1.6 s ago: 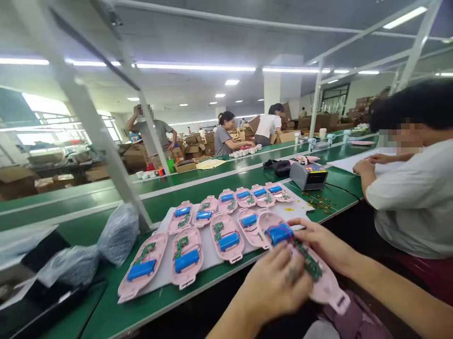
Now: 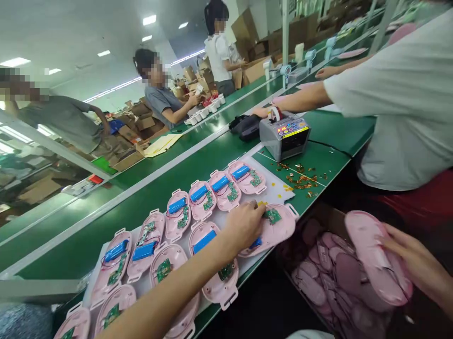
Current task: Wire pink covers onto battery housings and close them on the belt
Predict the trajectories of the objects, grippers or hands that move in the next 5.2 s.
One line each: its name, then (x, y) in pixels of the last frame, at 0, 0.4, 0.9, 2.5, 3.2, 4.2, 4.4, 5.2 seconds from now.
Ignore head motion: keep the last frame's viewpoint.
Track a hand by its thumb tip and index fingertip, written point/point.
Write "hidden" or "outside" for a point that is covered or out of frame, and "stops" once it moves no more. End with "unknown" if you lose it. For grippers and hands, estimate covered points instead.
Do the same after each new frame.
pink housing with battery and circuit board: (268, 229) (256, 252) (257, 244) (253, 235) stops
pink cover with wires: hidden (281, 212) (293, 210) (271, 201) (257, 210) (258, 209) (255, 210) (253, 206)
left hand: (262, 218)/(263, 212) (232, 251)/(235, 252) (245, 248)/(244, 241) (220, 215)/(225, 218) (231, 217)/(227, 214) (233, 209)/(229, 220) (233, 209)/(228, 219) (232, 215)/(234, 216)

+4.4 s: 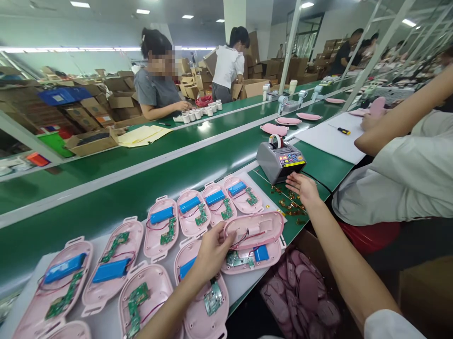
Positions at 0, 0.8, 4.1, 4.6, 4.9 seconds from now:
pink cover with wires: (253, 230) (240, 234) (237, 154) stops
pink housing with battery and circuit board: (243, 195) (243, 195) (258, 249) (269, 262) (259, 264)
left hand: (239, 230)/(231, 239) (237, 236)/(238, 237) (280, 287)/(263, 246) (252, 247)/(252, 238) (238, 243)/(240, 244)
right hand: (296, 175)/(296, 175) (239, 230)/(241, 231) unknown

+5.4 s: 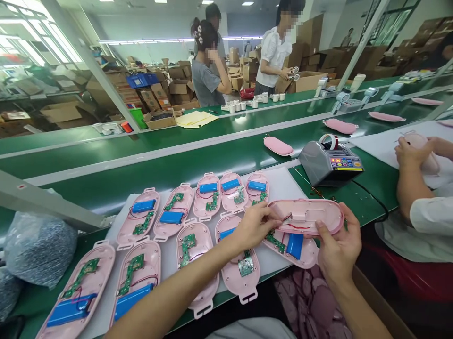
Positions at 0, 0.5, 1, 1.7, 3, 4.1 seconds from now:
pink housing with battery and circuit board: (292, 246) (292, 246) (292, 246) (292, 246) (292, 246) (270, 244)
pink cover with wires: (306, 217) (297, 215) (286, 216) (282, 216) (282, 218) (282, 239)
left hand: (281, 222)/(281, 226) (278, 214)/(270, 202) (280, 217)/(268, 205) (276, 209)/(268, 215) (277, 218)/(276, 217) (268, 224)/(282, 209)
right hand: (319, 220)/(343, 205) (308, 219)/(326, 202) (278, 211)/(276, 209) (342, 176)/(341, 177) (274, 212)/(278, 214) (293, 258)/(290, 221)

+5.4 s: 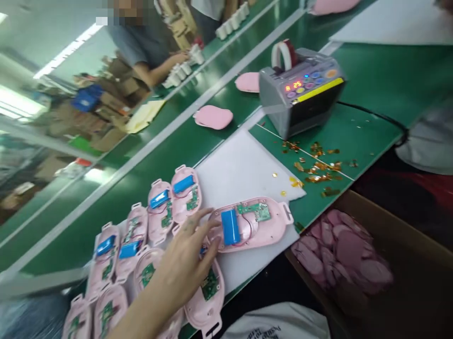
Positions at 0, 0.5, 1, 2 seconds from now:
pink housing with battery and circuit board: (248, 224) (241, 244) (227, 241) (220, 256)
left hand: (216, 240)/(221, 224) (235, 259)/(239, 234) (225, 263)/(220, 233) (187, 229)/(198, 223)

